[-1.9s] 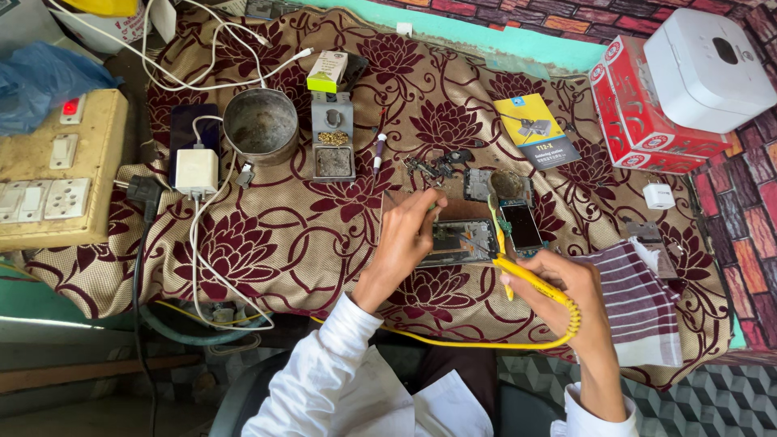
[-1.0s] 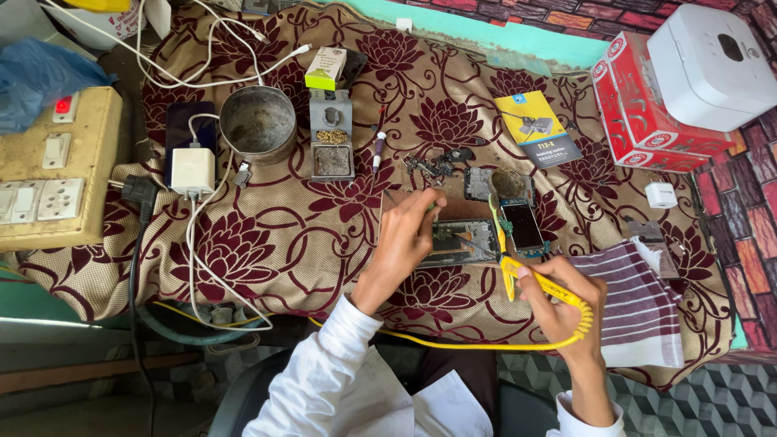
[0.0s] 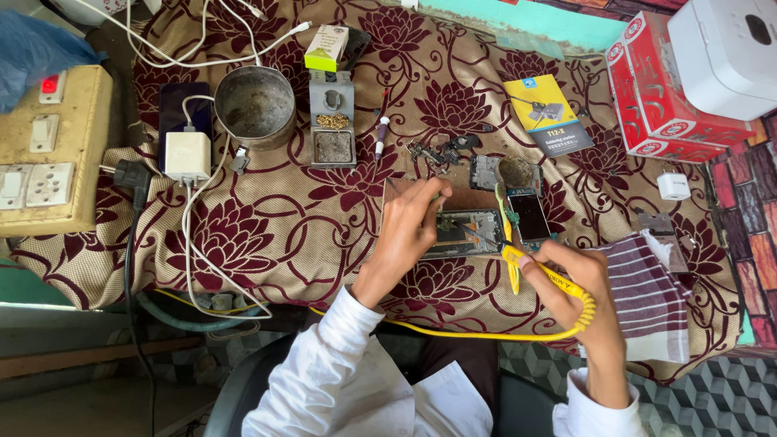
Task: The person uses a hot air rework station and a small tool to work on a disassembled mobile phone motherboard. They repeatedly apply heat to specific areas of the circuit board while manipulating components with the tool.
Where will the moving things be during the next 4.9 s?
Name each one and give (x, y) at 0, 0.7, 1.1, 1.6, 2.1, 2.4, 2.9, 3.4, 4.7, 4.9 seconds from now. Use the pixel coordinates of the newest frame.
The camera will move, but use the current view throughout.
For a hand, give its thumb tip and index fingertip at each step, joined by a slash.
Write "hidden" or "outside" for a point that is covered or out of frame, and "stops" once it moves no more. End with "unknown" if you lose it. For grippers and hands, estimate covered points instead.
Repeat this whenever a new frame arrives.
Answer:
right hand: (526, 264)/(535, 272) (536, 244)/(542, 254) (536, 248)/(543, 259) (535, 250)/(544, 261) (535, 251)/(544, 262) (536, 252)/(547, 265) (533, 246)/(546, 258) (534, 244)/(543, 255) (531, 254)/(536, 268) (532, 254)/(536, 267)

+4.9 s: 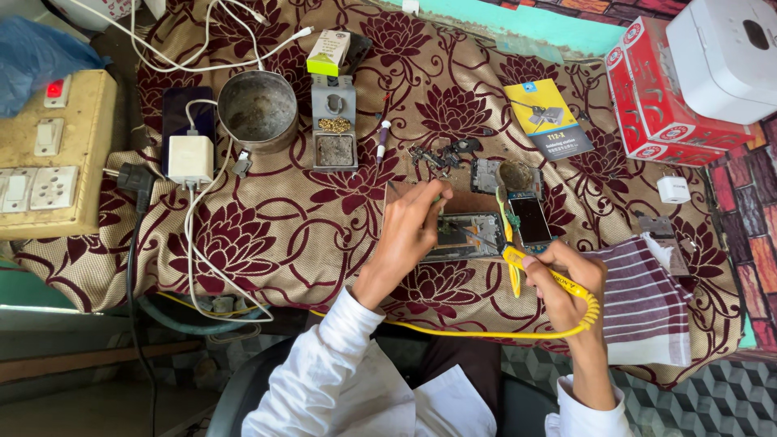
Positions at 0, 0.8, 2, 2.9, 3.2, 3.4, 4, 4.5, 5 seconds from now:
right hand: (530, 258)/(534, 271) (533, 259)/(535, 271) (516, 230)/(525, 247) (532, 251)/(539, 264) (525, 253)/(530, 267) (523, 254)/(532, 265) (502, 259)/(511, 263) (520, 223)/(529, 242) (516, 251)/(528, 261)

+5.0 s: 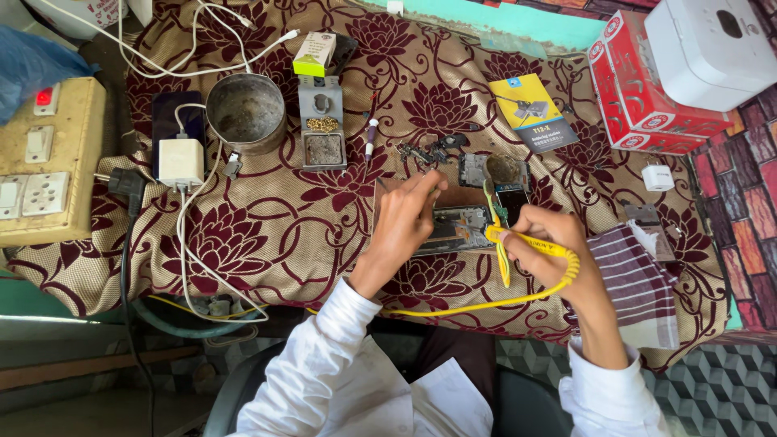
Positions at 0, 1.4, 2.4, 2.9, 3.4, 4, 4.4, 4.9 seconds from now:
right hand: (507, 239)/(519, 248) (516, 236)/(524, 252) (531, 244)/(536, 257) (524, 248)/(528, 263) (526, 242)/(537, 258) stops

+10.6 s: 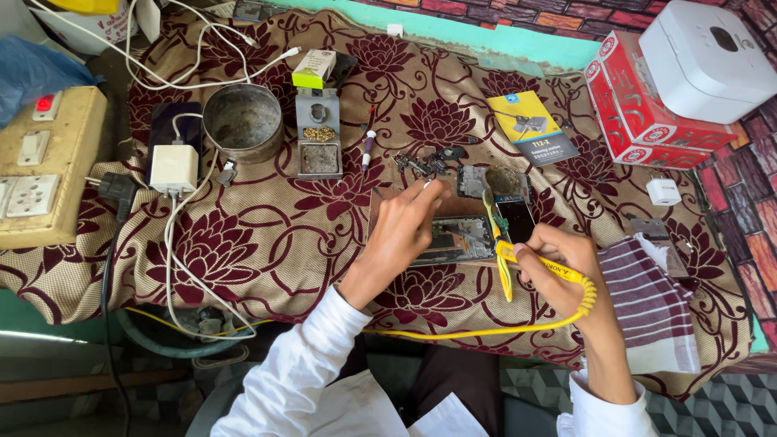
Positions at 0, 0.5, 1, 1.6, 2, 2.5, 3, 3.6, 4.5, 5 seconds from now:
left hand: (434, 201)/(443, 192) (434, 202)/(443, 190) (432, 209)/(445, 200) (434, 217)/(441, 210) (416, 212)/(422, 202) (419, 217)/(425, 210) (412, 214)/(421, 204) (419, 226)/(422, 218) (416, 221)/(419, 214) (431, 204)/(435, 197)

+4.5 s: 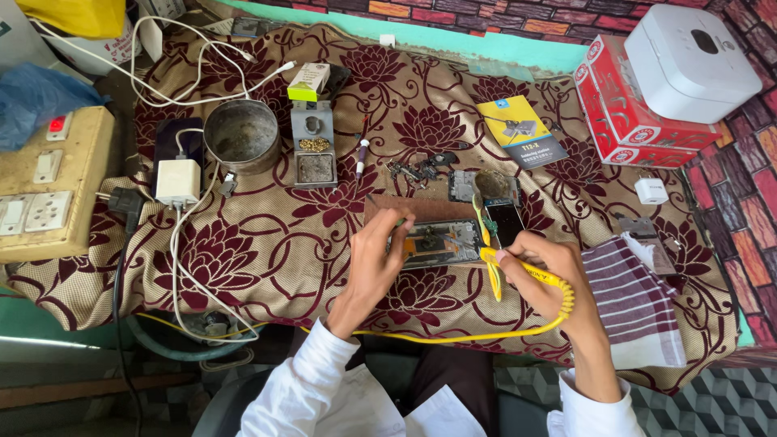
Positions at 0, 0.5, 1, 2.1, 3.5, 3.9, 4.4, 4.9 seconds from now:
left hand: (405, 224)/(408, 217) (420, 207)/(424, 201) (420, 206)/(423, 198) (431, 200)/(433, 195) (412, 212)/(413, 203) (416, 210)/(418, 203) (413, 219)/(416, 214) (414, 223)/(416, 214)
right hand: (503, 257)/(516, 269) (501, 261)/(514, 267) (504, 260)/(517, 267) (501, 269)/(511, 278) (509, 266)/(521, 273) (504, 274)/(513, 284) (506, 268)/(519, 275) (501, 264)/(516, 273)

